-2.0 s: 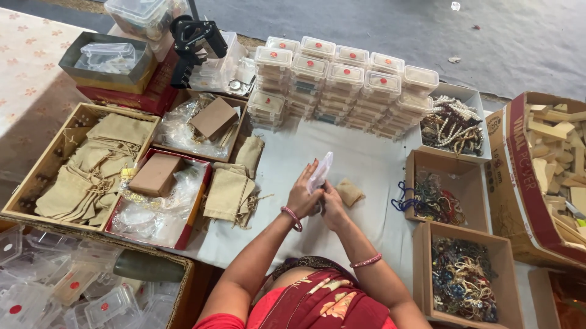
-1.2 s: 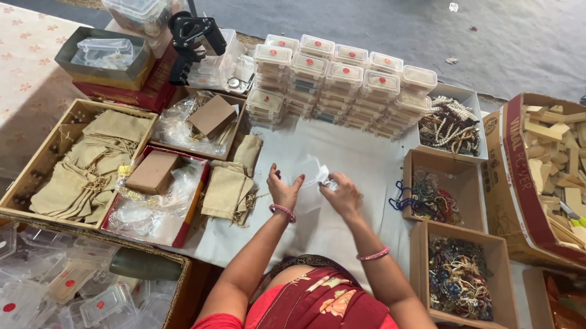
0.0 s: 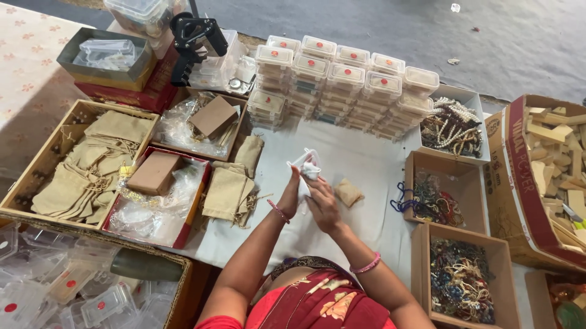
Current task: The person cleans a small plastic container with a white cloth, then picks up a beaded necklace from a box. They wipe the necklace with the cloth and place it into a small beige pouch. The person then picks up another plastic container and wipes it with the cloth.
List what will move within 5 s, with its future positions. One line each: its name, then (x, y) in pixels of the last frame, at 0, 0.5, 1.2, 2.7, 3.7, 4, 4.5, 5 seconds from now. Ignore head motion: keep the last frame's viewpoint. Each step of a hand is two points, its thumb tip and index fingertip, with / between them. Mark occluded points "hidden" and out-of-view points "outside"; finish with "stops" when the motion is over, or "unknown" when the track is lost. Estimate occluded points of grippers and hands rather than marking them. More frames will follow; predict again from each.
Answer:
small clear plastic container: (304, 167) (304, 164) (291, 164) (316, 176) (306, 173) (309, 202) (308, 197) (308, 194)
white cloth: (310, 171) (316, 183) (313, 178) (330, 174) (316, 185) (381, 186) (391, 202) (391, 202)
small beige pouch: (349, 192) (349, 192) (349, 192) (349, 192) (349, 192) (349, 192) (348, 187) (308, 206)
left hand: (293, 164)/(317, 163) (294, 164)/(310, 153) (294, 163)/(298, 152) (298, 168)/(320, 161) (297, 168)/(314, 172) (306, 196)/(295, 185) (309, 220)/(295, 188) (307, 220)/(301, 196)
right hand: (307, 198)/(303, 187) (315, 201)/(312, 190) (313, 193)/(313, 178) (333, 181)/(337, 166) (313, 198)/(308, 191) (373, 189)/(375, 179) (345, 198)/(352, 188) (307, 217)/(307, 207)

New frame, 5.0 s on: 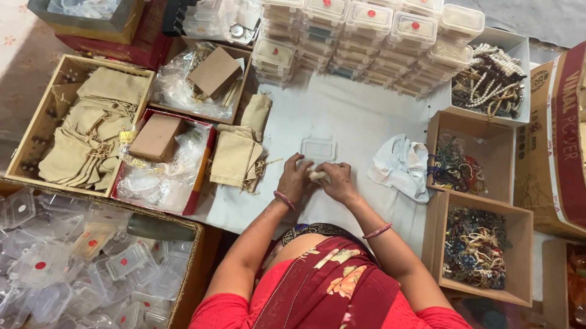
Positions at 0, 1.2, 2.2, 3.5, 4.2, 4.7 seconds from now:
small clear plastic container: (318, 157) (316, 173) (332, 160) (456, 49) stops
small beige pouch: (318, 175) (316, 175) (333, 159) hidden hidden hidden
left hand: (316, 184)/(310, 160) (305, 173)/(301, 149) (313, 187)/(307, 158) (315, 177)/(313, 167) (312, 173)/(311, 162) (314, 168)/(308, 162)
right hand: (316, 181)/(316, 171) (327, 168)/(337, 152) (345, 167)/(346, 160) (451, 94)/(466, 82) (484, 114)/(487, 110) (467, 157)/(466, 153)

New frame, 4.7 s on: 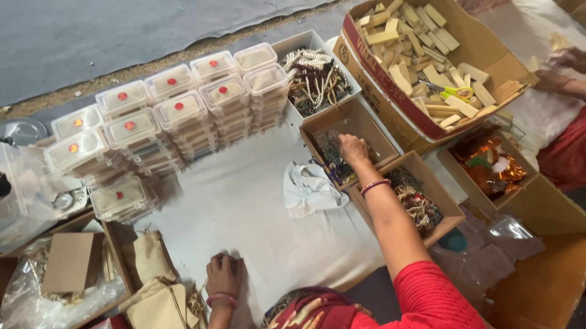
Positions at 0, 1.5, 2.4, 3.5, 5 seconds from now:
thin beaded necklace: (341, 146) (259, 243) (271, 232) (321, 183) (265, 247)
left hand: (241, 260)/(232, 260) (231, 252)/(230, 251) (277, 248)/(265, 237) (260, 247)/(261, 247) (255, 246)/(255, 245)
right hand: (342, 143)/(339, 139) (260, 237)/(258, 233) (275, 225)/(272, 222) (375, 121)/(376, 123) (271, 240)/(268, 239)

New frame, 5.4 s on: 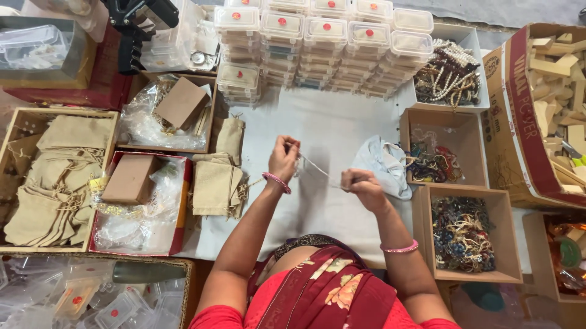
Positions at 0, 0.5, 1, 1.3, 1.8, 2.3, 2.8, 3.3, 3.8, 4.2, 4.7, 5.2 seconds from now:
thin beaded necklace: (314, 166) (321, 177) (313, 175) (317, 178) (318, 179) (316, 182) (315, 189) (311, 169) (332, 169) (352, 174) (331, 171) (337, 179)
left hand: (298, 142)/(295, 143) (301, 146)/(301, 145) (316, 155)/(320, 150) (321, 166)/(321, 152) (317, 166)/(315, 158) (318, 170)/(320, 164) (311, 183)/(314, 180) (296, 164)/(297, 159) (297, 166)/(298, 164) (296, 163)/(297, 161) (335, 174)/(331, 153) (327, 158)/(335, 155)
right hand: (352, 189)/(349, 190) (389, 180)/(385, 186) (325, 175)/(323, 164) (329, 173)/(330, 170) (330, 180)/(330, 176) (328, 194)/(327, 183) (323, 195)/(320, 187) (326, 172)/(328, 171) (384, 157)/(369, 151) (390, 158)/(377, 155) (328, 186)/(333, 152) (356, 168)/(354, 159)

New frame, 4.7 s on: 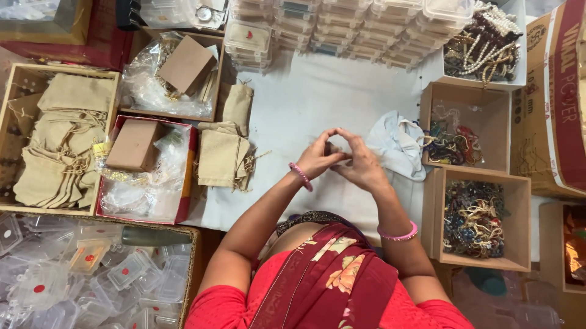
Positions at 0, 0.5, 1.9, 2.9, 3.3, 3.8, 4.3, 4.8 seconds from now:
white cloth: (397, 144) (397, 144) (333, 151) (376, 134) (343, 131) (318, 133) (381, 122) (351, 127)
thin beaded necklace: (337, 151) (344, 160) (301, 156) (327, 150) (310, 144) (346, 143) (336, 146) (323, 150)
left hand: (341, 154)/(339, 132) (334, 138)/(343, 134) (284, 151)/(284, 151) (287, 147)/(289, 143) (321, 165)/(320, 155) (311, 162)/(312, 155) (304, 161)/(301, 155) (300, 159)/(298, 155)
right hand: (333, 167)/(340, 131) (365, 150)/(363, 140) (329, 171)/(318, 161) (369, 150)/(364, 139) (350, 152)/(336, 142) (329, 157)/(314, 143) (374, 138)/(373, 125) (347, 153)/(349, 136)

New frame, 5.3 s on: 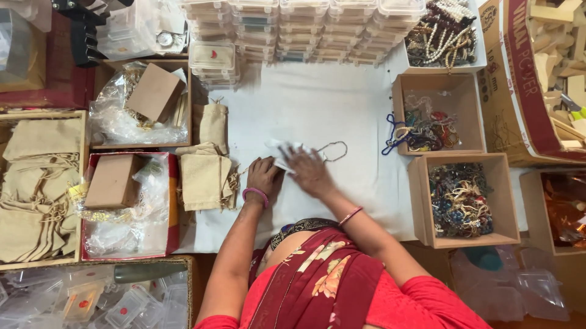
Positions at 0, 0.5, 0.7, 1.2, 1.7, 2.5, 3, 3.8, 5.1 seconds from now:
white cloth: (279, 151) (320, 126) (283, 158) (316, 127) (346, 131) (346, 125) (337, 139) (353, 136) (341, 130)
thin beaded necklace: (328, 153) (308, 160) (323, 154) (302, 162) (312, 158) stops
right hand: (288, 175)/(283, 151) (324, 151)/(320, 135) (297, 172)/(288, 162) (322, 150)/(318, 137) (349, 153)/(347, 139) (350, 146)/(346, 134) (345, 159)/(339, 146) (355, 158)/(351, 147) (350, 153)/(344, 138)

